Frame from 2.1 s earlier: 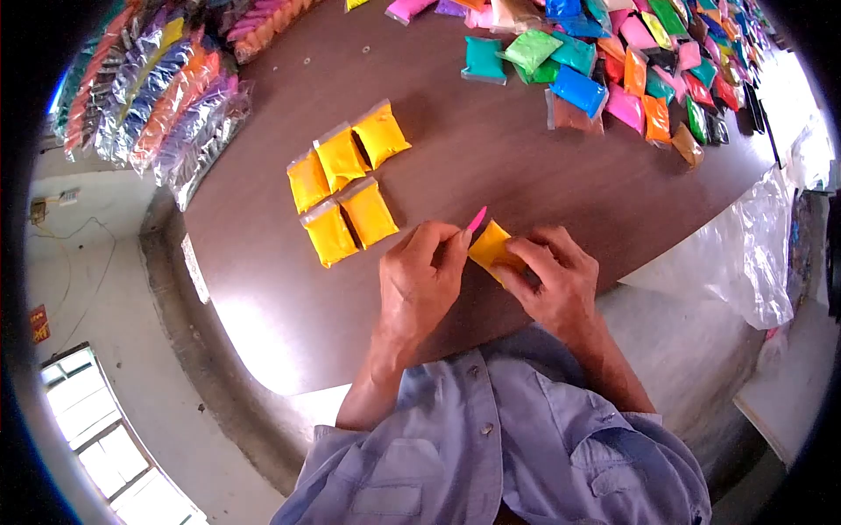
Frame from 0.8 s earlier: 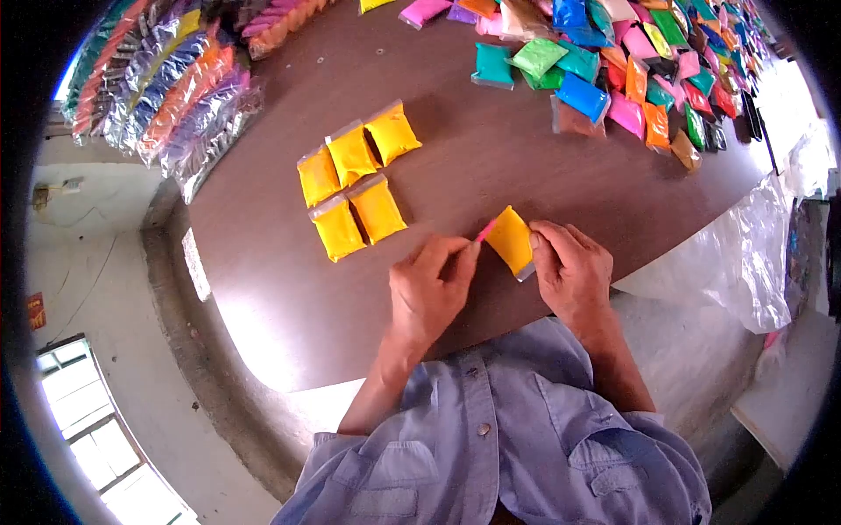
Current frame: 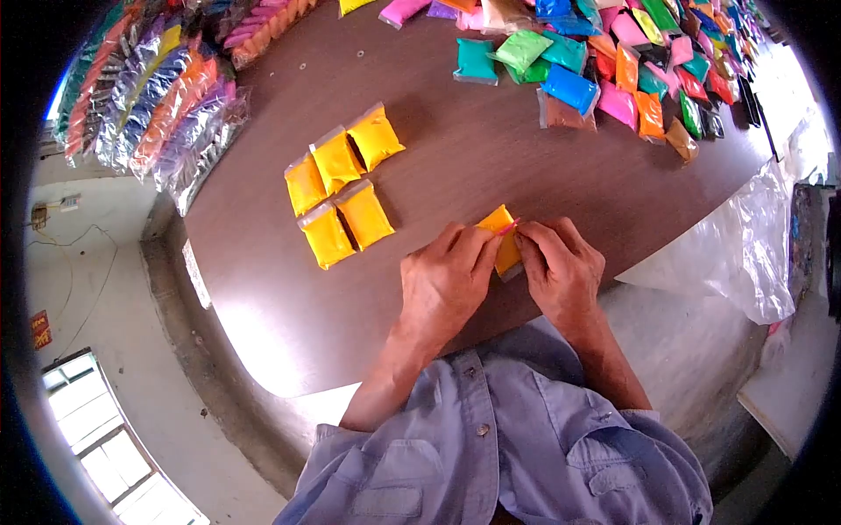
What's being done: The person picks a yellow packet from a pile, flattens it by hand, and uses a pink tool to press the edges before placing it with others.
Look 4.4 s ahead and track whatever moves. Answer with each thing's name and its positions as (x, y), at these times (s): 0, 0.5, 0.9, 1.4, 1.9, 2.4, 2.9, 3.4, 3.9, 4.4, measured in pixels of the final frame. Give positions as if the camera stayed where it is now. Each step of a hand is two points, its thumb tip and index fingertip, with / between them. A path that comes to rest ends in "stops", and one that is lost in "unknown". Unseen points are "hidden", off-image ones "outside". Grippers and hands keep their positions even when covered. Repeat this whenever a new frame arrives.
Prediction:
pink plastic tool: (505, 230) (496, 208) (471, 211) (468, 210) (469, 224) (462, 229) (477, 240) (479, 236) (480, 211) (472, 239)
left hand: (491, 239)/(482, 236) (488, 215)/(473, 219) (462, 224)/(453, 224) (458, 225)/(447, 226) (457, 239)/(449, 239) (454, 244)/(445, 247) (463, 251)/(455, 253) (467, 246)/(458, 247) (469, 221)/(458, 225) (460, 254)/(452, 254)
right hand: (522, 241)/(526, 228) (523, 241)/(527, 231) (522, 242)/(522, 226) (513, 247)/(519, 226) (504, 256)/(513, 228) (498, 259)/(525, 234) (498, 258)/(521, 229) (500, 259)/(521, 230) (507, 259)/(522, 235) (508, 254)/(520, 237)

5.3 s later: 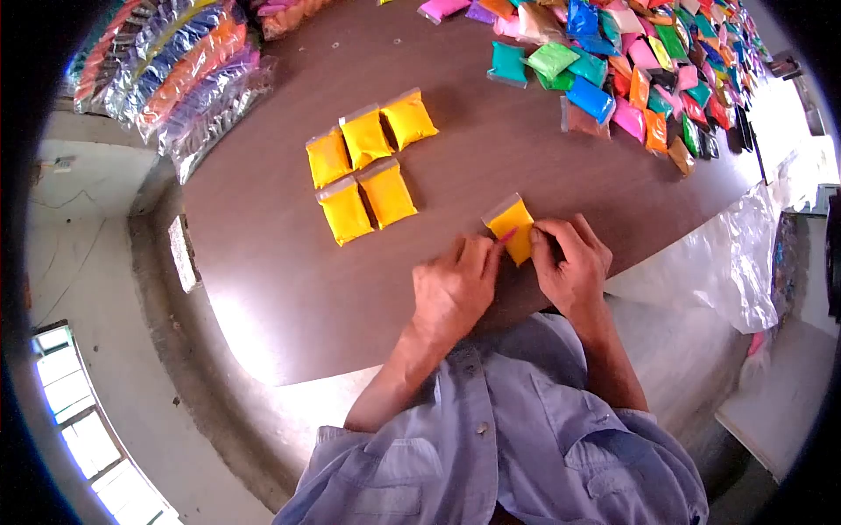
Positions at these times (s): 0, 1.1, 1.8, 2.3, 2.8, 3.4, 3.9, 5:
pink plastic tool: (505, 239) (238, 180) (246, 166) (247, 166) (247, 169) stops
golden yellow packet: (513, 228) (497, 226) (389, 193) stops
left hand: (493, 249)/(485, 249) (233, 190)/(243, 200) (240, 174)/(246, 184) (241, 174)/(247, 183) (241, 177)/(249, 186) (240, 179)/(248, 185) (239, 178)/(245, 188) (238, 181)/(246, 192)
right hand: (540, 232)/(545, 225) (496, 259)/(513, 218) (384, 226)/(400, 189) (388, 223)/(392, 193) (408, 208)/(415, 184) (551, 147)/(558, 132) (559, 67)/(561, 52) outside

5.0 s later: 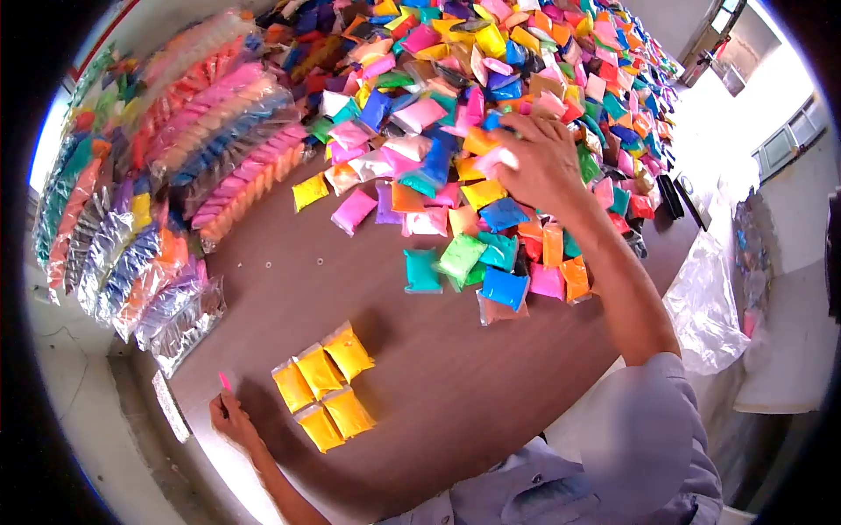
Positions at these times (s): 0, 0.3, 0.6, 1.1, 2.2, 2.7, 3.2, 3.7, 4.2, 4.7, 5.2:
right hand: (501, 163)/(494, 140) (565, 145)/(563, 135) (577, 159)/(573, 142) (511, 152)/(495, 134) (590, 166)/(588, 151) (573, 201)/(579, 180) (558, 272)/(558, 264) (572, 301)/(576, 296) (529, 278)/(537, 254) (397, 183)/(381, 164) (498, 125)/(488, 110)

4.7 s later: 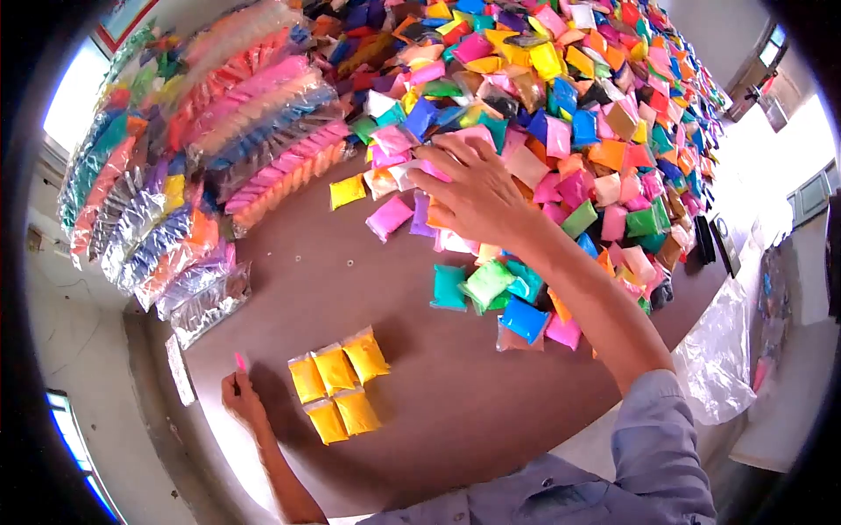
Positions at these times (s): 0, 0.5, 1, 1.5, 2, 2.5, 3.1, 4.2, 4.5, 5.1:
lemon yellow packet: hidden hidden hidden (544, 135) (548, 136) (560, 152) (439, 394) (547, 208) stops
golden yellow packet: (580, 62) (580, 62) (580, 62) (580, 62) (580, 62) hidden hidden (575, 59) (577, 60) (523, 294)
right hand: (436, 200)/(421, 180) (544, 151)/(535, 134) (587, 186)/(584, 158) (561, 167)/(562, 152) (563, 139)/(563, 137) (583, 146)/(582, 146) (423, 381)/(426, 376) (589, 74)/(590, 58) (581, 73)/(582, 50) (529, 298)/(517, 280)

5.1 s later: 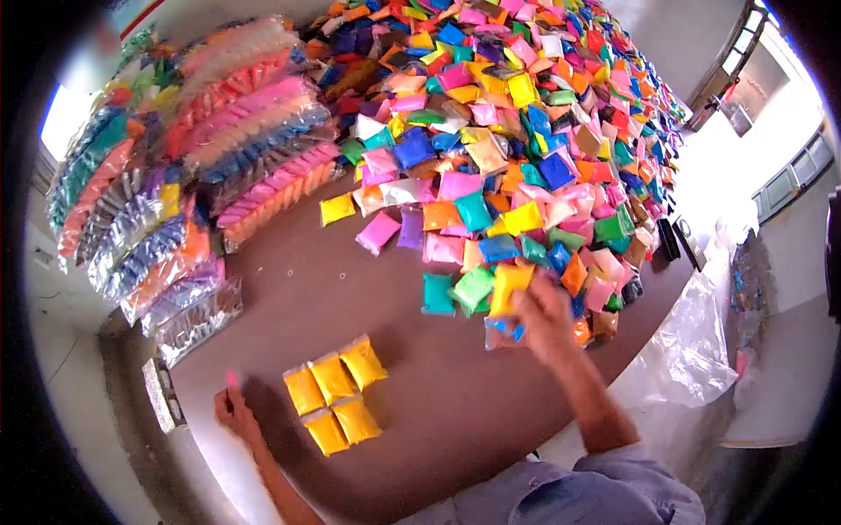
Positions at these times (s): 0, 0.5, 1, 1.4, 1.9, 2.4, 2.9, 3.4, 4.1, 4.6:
pink plastic tool: (233, 382) (251, 402) (271, 442) stops
golden yellow packet: (510, 290) (466, 412) (441, 438) (426, 454) (436, 446) (436, 440) stops
left hand: (228, 389)/(232, 391) (249, 414)/(248, 415) (359, 473)/(346, 464) (418, 447)/(408, 445) (436, 448)/(430, 439) (437, 447)/(429, 436) (437, 447)/(426, 437) (434, 447)/(429, 443) (437, 446)/(431, 439) (424, 441)/(419, 436)
right hand: (515, 293)/(502, 280) (463, 413)/(459, 405) (439, 444)/(438, 422) (444, 461)/(441, 422) (450, 446)/(443, 427) (450, 441)/(449, 428) (447, 440)/(447, 428) (445, 441)/(444, 430) (445, 438)/(442, 428) (442, 441)/(440, 422)

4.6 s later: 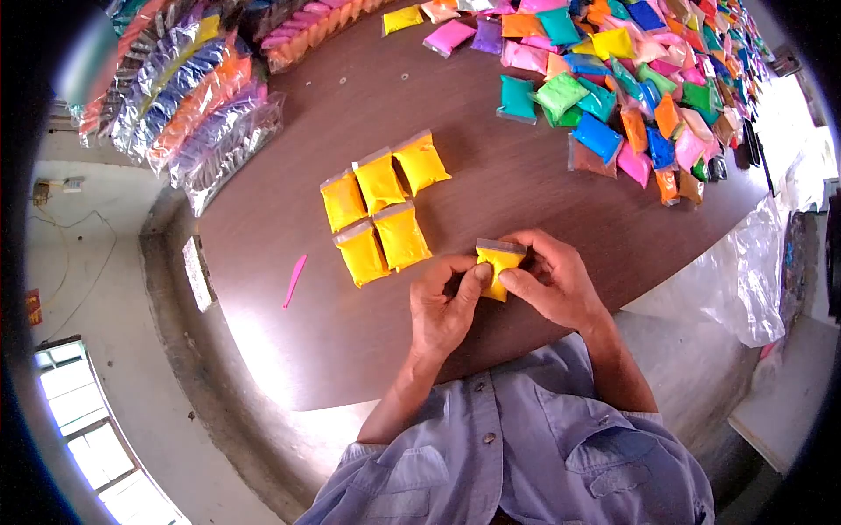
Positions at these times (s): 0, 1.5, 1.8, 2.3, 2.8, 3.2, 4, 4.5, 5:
golden yellow packet: (497, 268) (501, 266) (497, 270) (544, 227) (540, 225) (543, 221) (533, 229) stops
left hand: (484, 270)/(479, 265) (498, 276)/(488, 264) (491, 277)/(482, 265) (538, 244)/(523, 227) (538, 240)/(525, 230) (536, 234)/(525, 230) (524, 229)/(517, 223) (525, 230)/(526, 223) (537, 242)/(529, 228)
right hand: (507, 272)/(507, 248) (512, 264)/(508, 256) (509, 267)/(504, 254) (557, 221)/(555, 205) (554, 218)/(549, 209) (554, 215)/(551, 215) (545, 220)/(545, 215) (546, 225)/(545, 221) (551, 220)/(549, 220)

